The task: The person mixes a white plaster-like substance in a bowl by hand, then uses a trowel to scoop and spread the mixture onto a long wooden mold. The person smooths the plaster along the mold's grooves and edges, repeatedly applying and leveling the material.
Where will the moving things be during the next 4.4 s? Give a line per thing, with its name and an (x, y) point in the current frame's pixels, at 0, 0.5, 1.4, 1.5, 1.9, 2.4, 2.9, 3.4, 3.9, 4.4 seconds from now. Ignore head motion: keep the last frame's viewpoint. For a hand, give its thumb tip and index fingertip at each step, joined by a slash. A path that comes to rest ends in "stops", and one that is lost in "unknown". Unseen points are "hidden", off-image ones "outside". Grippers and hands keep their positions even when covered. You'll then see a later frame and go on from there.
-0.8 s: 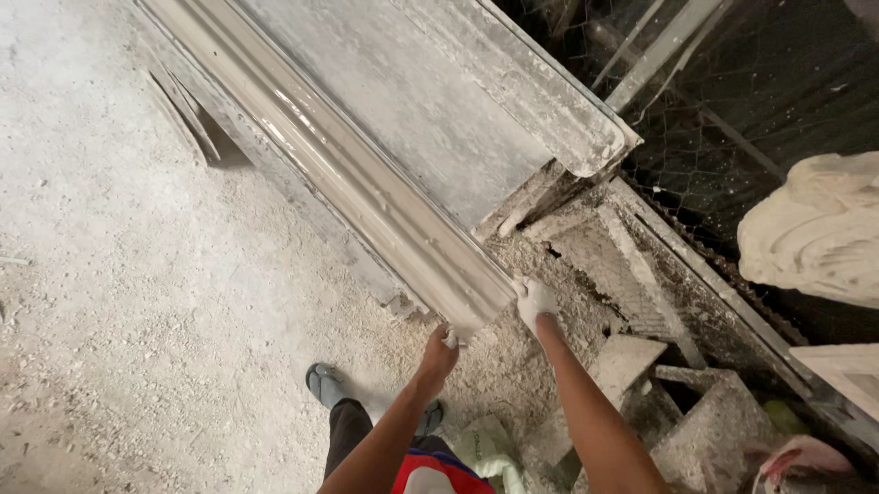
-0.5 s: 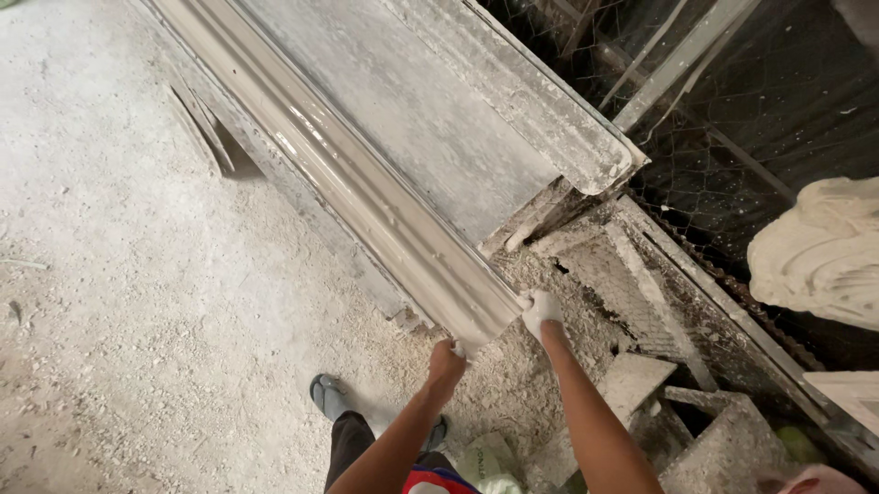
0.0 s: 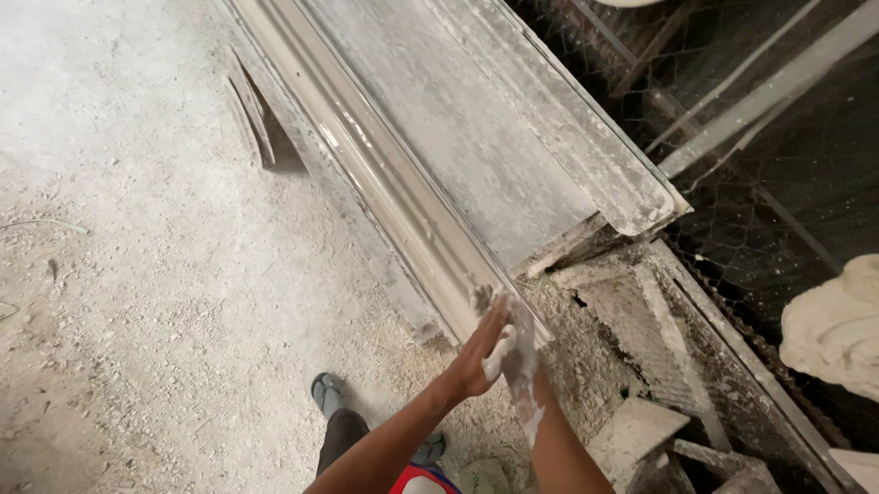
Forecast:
left hand: (505, 331)/(503, 293) (351, 219)/(372, 207) (189, 153)/(205, 159) (196, 149)/(211, 152) (221, 114)/(234, 117) (236, 84)/(250, 89) (205, 43)/(214, 45) (210, 32)/(224, 41) (234, 42)/(246, 51) (289, 109)/(311, 106)
right hand: (511, 294)/(496, 298) (476, 158)/(467, 179) (360, 102)/(357, 117) (360, 103)/(357, 118) (359, 81)/(354, 95) (320, 26)/(320, 41) (323, 24)/(319, 36) (328, 34)/(317, 38) (328, 55)/(332, 64) (301, 211)/(317, 213)

